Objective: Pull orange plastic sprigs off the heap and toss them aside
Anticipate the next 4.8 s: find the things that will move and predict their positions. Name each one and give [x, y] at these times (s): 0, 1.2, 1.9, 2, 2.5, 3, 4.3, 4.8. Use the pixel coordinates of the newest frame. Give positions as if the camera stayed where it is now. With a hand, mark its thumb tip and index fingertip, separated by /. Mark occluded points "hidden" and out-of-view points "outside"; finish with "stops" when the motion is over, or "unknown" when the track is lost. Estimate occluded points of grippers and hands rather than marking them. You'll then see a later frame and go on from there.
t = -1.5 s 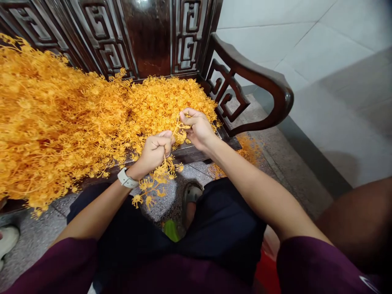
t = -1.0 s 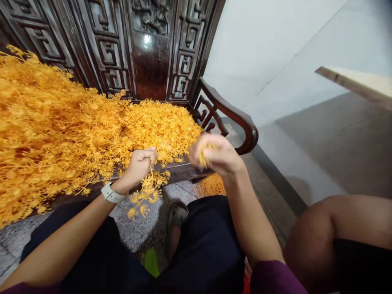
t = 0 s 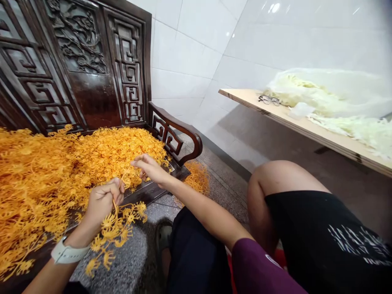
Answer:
branched orange plastic sprig: [118, 225] [110, 223] [101, 234] [95, 230] [89, 215] [103, 214] [103, 211] [102, 209]
left hand: [125, 189]/[117, 202] [121, 176]/[121, 183] [96, 178]/[99, 184] [89, 176]/[91, 182] [86, 172]/[85, 178] [101, 173]/[101, 176] [97, 171]/[98, 176] [113, 177]/[112, 186]
right hand: [129, 162]/[135, 162] [117, 166]/[130, 171] [128, 141]/[131, 147] [126, 140]/[126, 145] [126, 139]/[119, 146] [94, 173]/[108, 175] [109, 178]/[112, 175] [115, 168]/[123, 176]

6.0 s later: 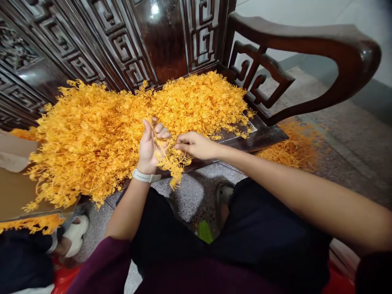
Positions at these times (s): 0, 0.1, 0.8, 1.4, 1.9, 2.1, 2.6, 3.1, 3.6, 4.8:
branched orange plastic sprig: [171, 158] [174, 155] [182, 134] [189, 143] [248, 82] [251, 114] [237, 147] [231, 135] [220, 161] [233, 148]
left hand: [147, 117]/[155, 121] [158, 122]/[158, 118] [173, 126]/[175, 130] [179, 129]/[177, 138] [222, 220]/[219, 230] [211, 143]/[213, 154] [214, 130]/[212, 116] [205, 135]/[201, 134] [204, 137]/[198, 136] [196, 138]/[192, 139]
right hand: [174, 147]/[182, 150] [174, 138]/[183, 142] [187, 125]/[186, 119] [178, 121]/[192, 129] [249, 45]/[242, 72] [249, 62]/[248, 82] [223, 104]/[227, 110] [232, 94]/[236, 104] [200, 152]/[212, 145] [220, 115]/[230, 127]

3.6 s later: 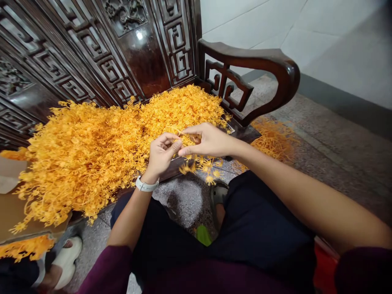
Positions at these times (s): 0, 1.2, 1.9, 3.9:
branched orange plastic sprig: [197, 159] [205, 147] [181, 138] [211, 144]
left hand: [182, 140]/[178, 140] [180, 143]/[177, 144] [169, 136]/[178, 137] [158, 100]/[162, 105]
right hand: [179, 153]/[190, 147] [190, 122]/[202, 130] [174, 137]/[183, 129] [198, 121]/[208, 127]

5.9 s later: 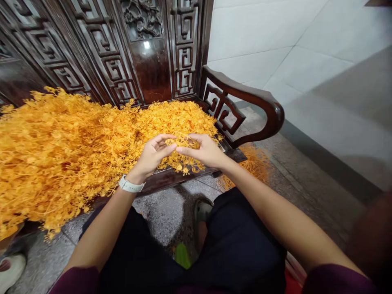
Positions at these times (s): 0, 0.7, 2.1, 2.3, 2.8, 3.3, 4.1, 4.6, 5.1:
branched orange plastic sprig: [184, 157] [184, 170] [200, 161] [192, 154] [186, 167] [193, 164] [213, 148] [219, 144] [237, 143]
left hand: [176, 145]/[174, 140] [158, 142]/[151, 135] [143, 119]/[145, 115] [173, 140]/[176, 136] [145, 131]/[138, 134] [143, 128]/[136, 133] [135, 133]/[135, 132] [187, 136]/[184, 137] unknown
right hand: [178, 149]/[188, 150] [174, 161]/[185, 161] [191, 143]/[203, 148] [189, 144]/[201, 151] [183, 156]/[190, 162] [186, 149]/[189, 152] [203, 128]/[207, 130] [213, 122]/[214, 125] [233, 125]/[233, 127]

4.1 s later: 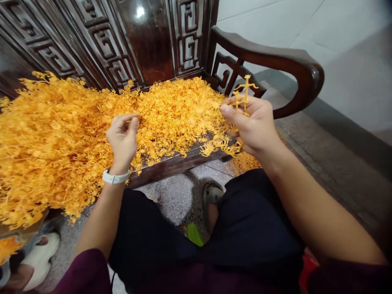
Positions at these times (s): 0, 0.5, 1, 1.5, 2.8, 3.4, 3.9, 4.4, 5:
branched orange plastic sprig: [229, 127] [237, 121] [262, 118] [227, 155] [258, 204] [218, 153] [243, 134] [194, 138] [169, 153]
left hand: [135, 117]/[136, 116] [196, 115]/[192, 117] unknown
right hand: [218, 102]/[222, 105] [231, 93]/[230, 99] [260, 93]/[256, 98] [210, 140]/[213, 140] [242, 189]/[222, 181] [225, 133]/[217, 132] [234, 104]/[223, 105] [194, 116]/[194, 116] [172, 124]/[169, 141]

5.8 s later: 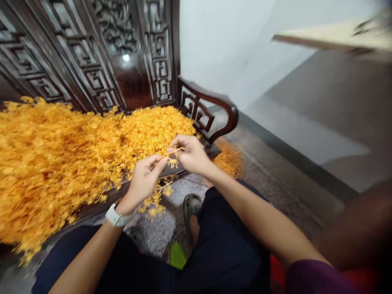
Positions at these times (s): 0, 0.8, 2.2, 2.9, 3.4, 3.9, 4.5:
branched orange plastic sprig: [158, 188] [124, 192] [128, 179] [132, 132] [146, 129] [141, 150] hidden
left hand: [167, 162]/[165, 172] [140, 134]/[140, 138] [146, 136]/[137, 149] [131, 123]/[133, 120] [140, 116]/[141, 115] [144, 139]/[151, 129] unknown
right hand: [175, 142]/[178, 145] [149, 92]/[150, 91] [169, 107]/[177, 119] [142, 125]/[148, 130] [149, 122]/[151, 125] [163, 108]/[171, 115] [165, 112]/[170, 114]

